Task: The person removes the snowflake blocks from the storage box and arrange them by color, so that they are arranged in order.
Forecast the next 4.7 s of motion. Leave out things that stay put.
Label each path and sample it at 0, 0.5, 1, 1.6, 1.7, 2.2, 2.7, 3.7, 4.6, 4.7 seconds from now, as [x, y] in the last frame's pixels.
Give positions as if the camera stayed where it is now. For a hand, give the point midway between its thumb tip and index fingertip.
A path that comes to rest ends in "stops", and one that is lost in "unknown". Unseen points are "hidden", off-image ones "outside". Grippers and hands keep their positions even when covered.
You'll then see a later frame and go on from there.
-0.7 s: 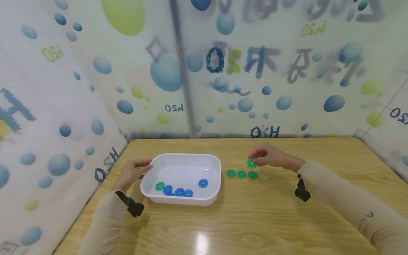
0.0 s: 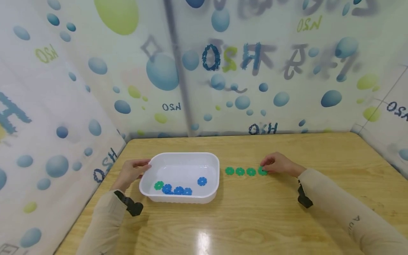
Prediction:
right hand: [259, 168] [258, 168] [258, 168] [239, 160] [229, 161] [180, 165] [159, 160] [154, 182] [154, 186] [154, 186]

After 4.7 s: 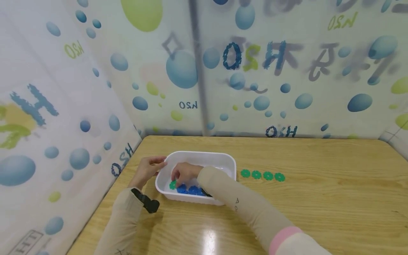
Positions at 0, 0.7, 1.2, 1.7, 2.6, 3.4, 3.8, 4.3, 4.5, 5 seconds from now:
green snowflake block: [173, 185] [174, 186] [174, 185] [176, 177] [215, 168] [283, 176] [295, 176] stops
right hand: [170, 184] [170, 183] [172, 184] [171, 174] [210, 165] [279, 171] [291, 171] stops

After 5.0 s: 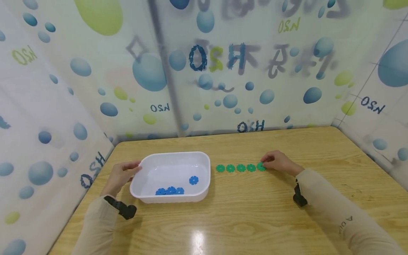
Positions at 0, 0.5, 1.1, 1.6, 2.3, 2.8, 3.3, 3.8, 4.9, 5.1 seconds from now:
blue snowflake block: [193, 180] [193, 180] [193, 180] [193, 180] [193, 180] [192, 182] [186, 183] [184, 185] [177, 185] [179, 184]
right hand: [259, 163] [254, 156] [208, 163] [183, 172] [178, 176] [180, 180] [181, 184] [181, 185] [174, 185] [175, 182]

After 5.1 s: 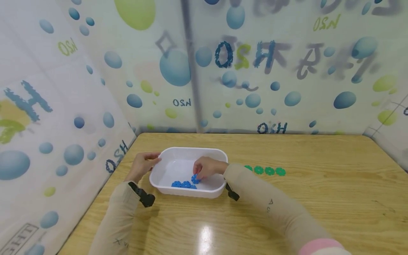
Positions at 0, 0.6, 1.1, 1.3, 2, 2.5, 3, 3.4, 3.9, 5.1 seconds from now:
blue snowflake block: [196, 179] [220, 163] [240, 172] [239, 177] stops
right hand: [192, 177] [218, 161] [237, 170] [238, 174] [236, 175] [236, 169] [206, 169] [188, 181] [187, 187] [189, 186]

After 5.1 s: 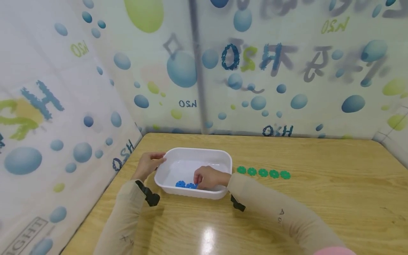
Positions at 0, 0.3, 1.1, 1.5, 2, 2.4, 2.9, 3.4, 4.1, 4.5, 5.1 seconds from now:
blue snowflake block: [196, 186] [194, 183] [229, 168] [250, 173] [256, 181] stops
right hand: [193, 187] [192, 182] [228, 167] [248, 171] [254, 179] [253, 179] [253, 179] [253, 179] [241, 166] [215, 170] [186, 182]

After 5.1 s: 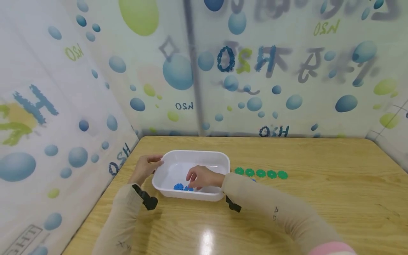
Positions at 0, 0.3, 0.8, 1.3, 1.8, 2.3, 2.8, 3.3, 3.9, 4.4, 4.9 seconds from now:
blue snowflake block: [188, 188] [188, 188] [188, 188] [188, 188] [188, 188] [191, 188] [193, 188] [198, 182] [234, 169] [264, 178] [265, 183]
right hand: [184, 184] [183, 186] [183, 187] [184, 189] [184, 189] [187, 189] [190, 188] [194, 179] [230, 166] [261, 174] [261, 180]

